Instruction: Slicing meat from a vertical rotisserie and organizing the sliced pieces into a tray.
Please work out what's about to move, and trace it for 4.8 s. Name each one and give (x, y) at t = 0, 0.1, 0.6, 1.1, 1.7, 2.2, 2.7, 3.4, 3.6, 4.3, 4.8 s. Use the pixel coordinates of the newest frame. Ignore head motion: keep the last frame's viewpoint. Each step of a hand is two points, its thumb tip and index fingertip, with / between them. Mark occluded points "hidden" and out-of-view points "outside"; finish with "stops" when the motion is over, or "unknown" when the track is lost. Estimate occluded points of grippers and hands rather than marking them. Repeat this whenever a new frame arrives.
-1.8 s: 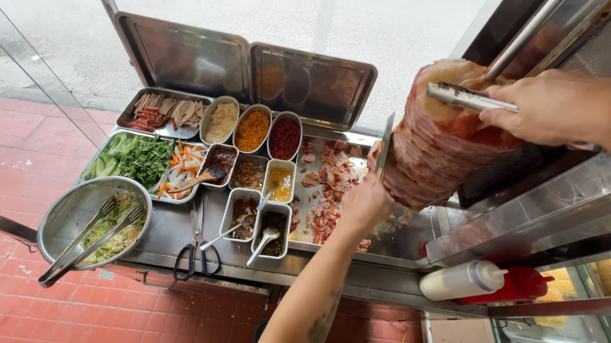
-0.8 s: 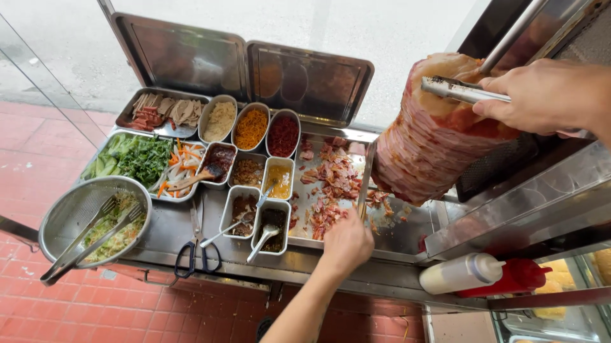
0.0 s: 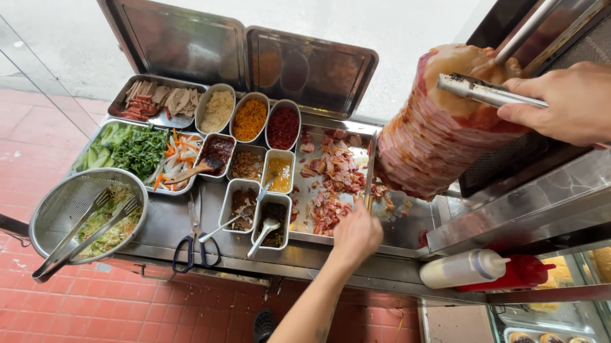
long carving knife with yellowish handle: (369, 178) (373, 160) (368, 187) (342, 203) (325, 192) (318, 201) (319, 218) (331, 225) (337, 223) (406, 151) (426, 85)
short steel tongs with charred tips: (490, 93) (492, 91) (495, 97) (504, 160) (390, 215) (359, 247) (369, 244) (392, 228) (378, 246) (522, 100) (488, 62)
layered meat stack on vertical spit: (439, 126) (439, 126) (439, 126) (455, 128) (452, 127) (452, 127) (452, 127) (452, 127) (452, 127) (452, 127) (461, 120)
left hand: (369, 215)/(360, 209) (374, 200)/(365, 199) (365, 229)/(356, 223) (322, 250)/(326, 246) (307, 234)/(307, 236) (299, 239)/(297, 244) (309, 254)/(306, 258) (323, 264)/(319, 260) (327, 262)/(325, 262) (400, 206)/(397, 211) (420, 151)/(406, 147)
right hand: (506, 112)/(515, 87) (507, 112)/(517, 88) (512, 117)/(522, 94) (505, 198)/(526, 172) (390, 233)/(392, 241) (365, 239)/(347, 248) (369, 244)/(365, 255) (390, 246)/(389, 246) (381, 258)/(378, 262) (554, 127)/(560, 87) (512, 66)/(512, 52)

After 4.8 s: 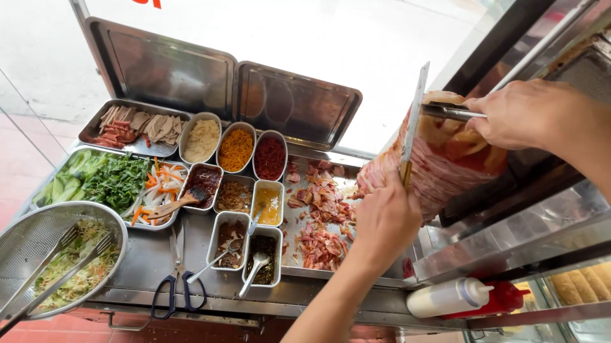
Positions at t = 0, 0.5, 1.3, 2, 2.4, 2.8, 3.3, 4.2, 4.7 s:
long carving knife with yellowish handle: (411, 131) (416, 141) (403, 164) (404, 147) (406, 143) (404, 154) (399, 178) (396, 177) (388, 173)
left hand: (409, 190)/(394, 185) (414, 198)/(395, 179) (405, 212)/(388, 192) (405, 204)/(388, 178) (409, 199)/(395, 188) (407, 210)/(396, 199) (407, 229)/(390, 205) (401, 229)/(387, 218) (390, 218)/(378, 218)
right hand: (479, 119)/(476, 106) (476, 114)/(479, 101) (466, 117)/(468, 105) (466, 119)/(471, 106) (471, 122)/(473, 107) (471, 126)/(474, 110) (475, 127)/(473, 111) (475, 132)/(471, 114) (473, 134)/(470, 114)

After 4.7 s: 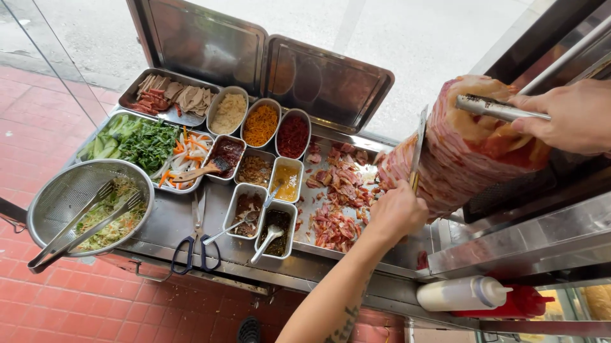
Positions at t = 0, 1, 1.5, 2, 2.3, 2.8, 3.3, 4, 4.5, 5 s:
long carving knife with yellowish handle: (417, 157) (396, 183) (399, 163) (387, 185) (390, 173) (367, 207) (419, 154) (448, 122) (446, 92) (429, 127)
short steel tongs with charred tips: (501, 110) (502, 117) (505, 124) (506, 128) (506, 127) (510, 130) (530, 114) (496, 89) (487, 82) (487, 83)
left hand: (414, 203)/(401, 203) (388, 220)/(377, 213) (392, 207)/(383, 202) (381, 232)/(372, 228) (384, 218)/(374, 218) (362, 244)/(352, 241) (408, 213)/(399, 190) (446, 192)/(420, 165) (441, 163)/(424, 139) (425, 188)/(411, 176)
right hand: (519, 123)/(520, 101) (522, 131)/(517, 109) (525, 141)/(522, 118) (530, 146)/(523, 120) (530, 144)/(524, 120) (532, 148)/(523, 124) (551, 135)/(545, 104) (508, 99)/(512, 79) (498, 92)/(504, 75) (502, 89)/(507, 74)

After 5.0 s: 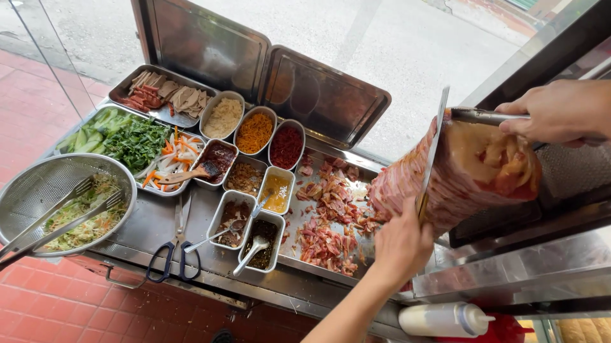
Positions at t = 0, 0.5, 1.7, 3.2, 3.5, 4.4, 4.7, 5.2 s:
long carving knife with yellowish handle: (432, 155) (426, 163) (420, 177) (397, 201) (395, 202) (387, 203) stops
short steel tongs with charred tips: (489, 117) (489, 117) (490, 121) (493, 129) (496, 135) (496, 141) stops
left hand: (424, 215)/(411, 202) (420, 223)/(410, 207) (415, 234)/(402, 217) (393, 249)/(380, 245) (389, 247)/(377, 236) (379, 245)/(368, 241) (373, 250)/(362, 243) (374, 243)/(365, 238)
right hand: (504, 125)/(508, 110) (504, 130)/(507, 119) (510, 134)/(509, 121) (512, 148)/(507, 131) (514, 152)/(513, 139) (514, 156)/(513, 141) stops

